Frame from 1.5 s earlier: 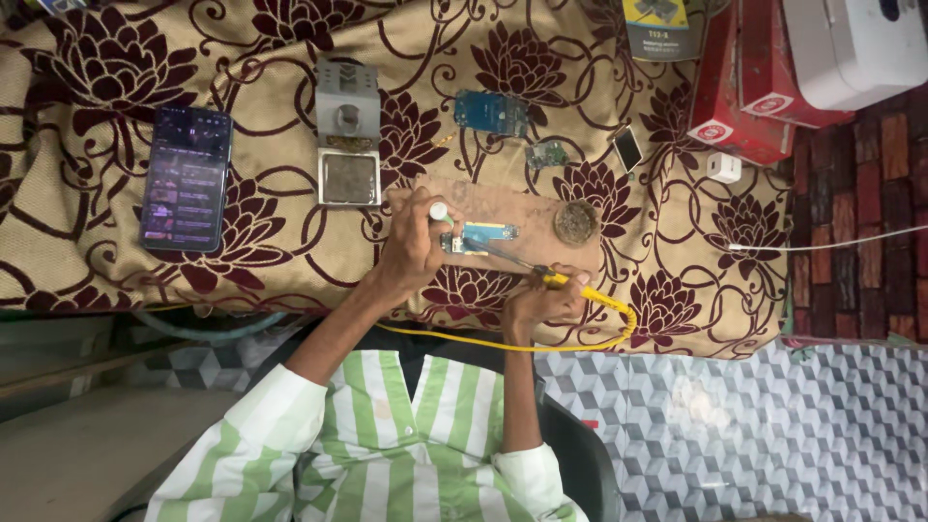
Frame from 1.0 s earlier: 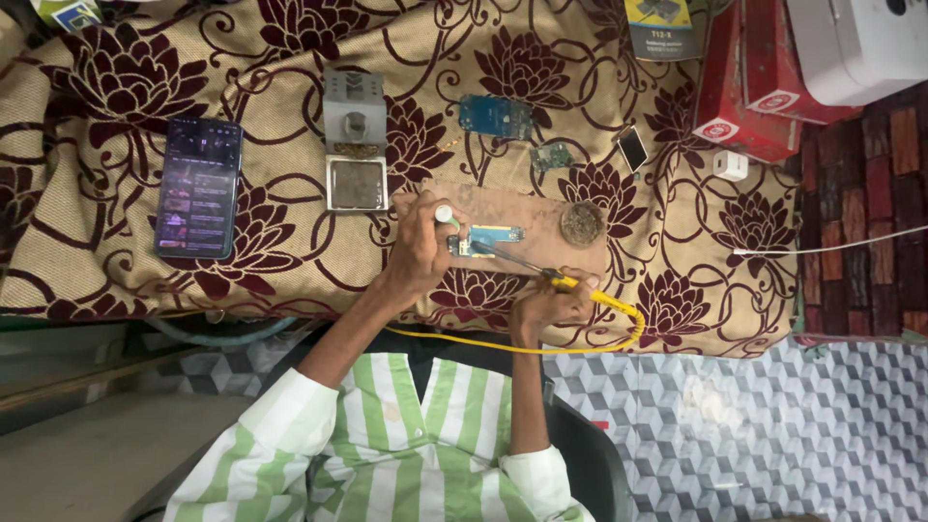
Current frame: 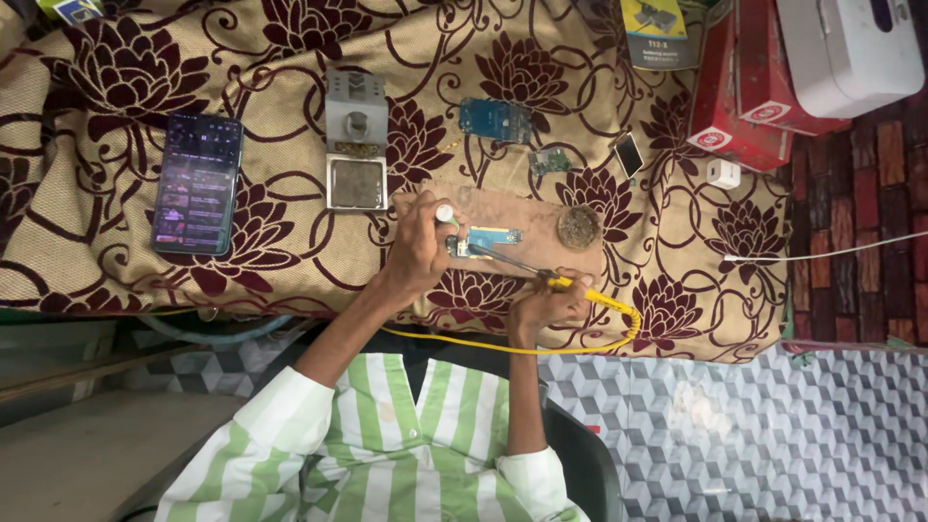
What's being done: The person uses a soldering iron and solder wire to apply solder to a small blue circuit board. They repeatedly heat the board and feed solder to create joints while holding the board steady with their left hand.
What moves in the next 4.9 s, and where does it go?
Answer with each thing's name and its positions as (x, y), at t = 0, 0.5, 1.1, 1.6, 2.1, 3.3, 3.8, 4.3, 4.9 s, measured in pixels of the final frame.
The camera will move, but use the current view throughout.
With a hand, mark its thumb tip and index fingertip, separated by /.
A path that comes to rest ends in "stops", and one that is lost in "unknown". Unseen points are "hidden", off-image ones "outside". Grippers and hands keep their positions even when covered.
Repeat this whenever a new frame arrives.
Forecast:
yellow soldering iron: (560, 281) (556, 278) (546, 258) (539, 243) (545, 248) (563, 279) (548, 272) (551, 275) (556, 270)
left hand: (441, 227)/(448, 208) (443, 211)/(446, 208) (434, 224)/(443, 203) (441, 218)/(445, 205) (464, 237)/(451, 213) (450, 219)/(452, 210) (455, 225)/(457, 214) (461, 221)/(458, 209) (464, 224)/(460, 208)
right hand: (592, 280)/(565, 278) (590, 274)/(560, 274) (550, 243)/(537, 247) (532, 219)/(535, 243) (534, 229)/(533, 252) (583, 267)/(562, 273) (568, 259)/(546, 265) (571, 263)/(553, 265) (577, 260)/(556, 264)

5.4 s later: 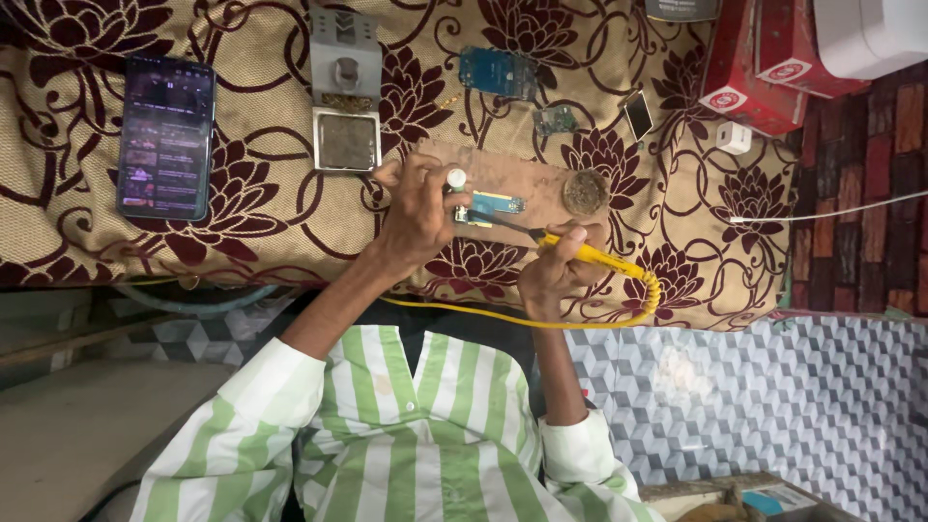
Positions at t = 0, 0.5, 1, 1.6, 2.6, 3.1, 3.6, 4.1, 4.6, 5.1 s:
green solder wire tube with white cap: (455, 181) (455, 179) (458, 179) (457, 179) (474, 184) (430, 184) (445, 158) (453, 159) (441, 170) (446, 173)
left hand: (469, 193)/(455, 177) (462, 186)/(457, 168) (478, 199)/(458, 172) (464, 190)/(458, 169) (456, 190)/(455, 171) (435, 184)/(435, 170) (449, 163)/(451, 140) (451, 165)/(457, 153) (439, 178)/(443, 160) (442, 175)/(448, 162)
right hand: (582, 228)/(557, 235) (588, 239)/(564, 240) (584, 234)/(562, 236) (590, 238)/(564, 240) (561, 216)/(545, 223) (545, 214)/(535, 223) (543, 211)/(531, 222) (606, 235)/(570, 231) (604, 234)/(574, 235) (598, 233)/(569, 235)

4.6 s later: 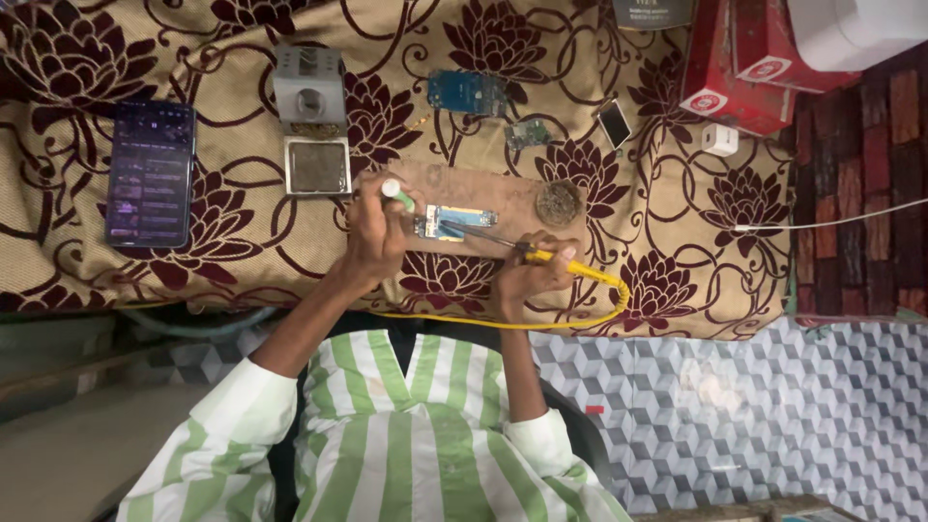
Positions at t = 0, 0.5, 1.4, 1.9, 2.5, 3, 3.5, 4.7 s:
yellow soldering iron: (539, 257) (540, 254) (534, 253) (525, 243) (509, 224) (517, 211) (520, 215) (533, 233)
green solder wire tube with white cap: (399, 194) (405, 197) (404, 202) (402, 196) (406, 196) (405, 186) (450, 172) (414, 144)
left hand: (394, 202)/(403, 184) (401, 198)/(406, 186) (394, 208)/(406, 194) (393, 208)/(403, 189) (390, 209)/(403, 188) (401, 201)/(405, 185) (438, 173)/(447, 162) (391, 182)/(407, 164)
right hand: (574, 247)/(546, 250) (569, 247)/(542, 250) (566, 243)/(543, 247) (538, 222)/(517, 231) (501, 201)/(500, 224) (523, 189)/(519, 197) (525, 187)/(517, 203) (527, 210)/(518, 226)

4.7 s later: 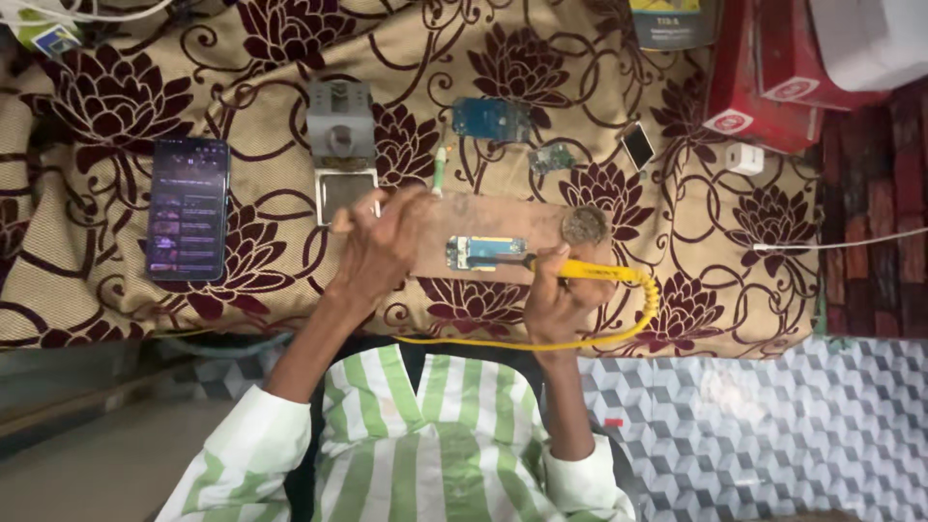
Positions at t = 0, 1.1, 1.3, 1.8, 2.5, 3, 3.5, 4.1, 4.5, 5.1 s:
yellow soldering iron: (561, 268) (559, 263) (554, 267) (550, 272) (570, 304) (563, 277) (568, 283) (559, 288) (549, 281) (561, 314)
green solder wire tube with white cap: (439, 171) (456, 151) (414, 190) (404, 214) (432, 216) (441, 221) (443, 226) (433, 224) (436, 223) (447, 242)
left hand: (416, 208)/(432, 191) (450, 167)/(449, 146) (416, 201)/(424, 187) (412, 219)/(413, 204) (434, 226)/(442, 212) (445, 230)/(445, 215) (448, 234)/(444, 223) (438, 231)/(444, 222) (429, 231)/(441, 219) (439, 222)/(461, 220)
right hand: (556, 246)/(546, 261) (554, 244)/(546, 263) (549, 248)/(545, 265) (549, 248)/(541, 266) (603, 309)/(578, 296) (603, 277)/(572, 272) (602, 283)/(573, 278) (589, 282)/(564, 282) (565, 267)/(548, 274) (582, 313)/(569, 312)

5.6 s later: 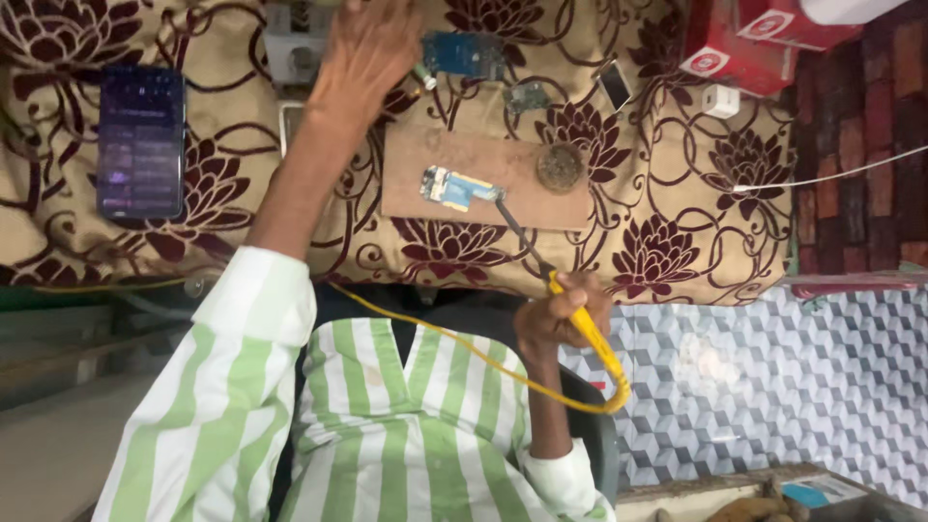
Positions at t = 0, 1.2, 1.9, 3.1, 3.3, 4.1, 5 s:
yellow soldering iron: (561, 293) (586, 303) (609, 309) (609, 301) (608, 299) (604, 275) (577, 242)
green solder wire tube with white cap: (420, 73) (417, 70) (417, 70) (417, 70) (417, 70) hidden (396, 162)
left hand: (397, 37)/(418, 5) (443, 168)/(442, 157) (470, 208)/(483, 185) (410, 233)/(410, 114) (412, 229)/(423, 117) (383, 75)/(413, 73) (390, 162)/(387, 147)
right hand: (580, 288)/(571, 284) (616, 305)/(593, 300) (640, 318)/(617, 312) (625, 326)/(618, 297) (627, 323)/(618, 296) (597, 288)/(611, 268) (583, 249)/(582, 231)

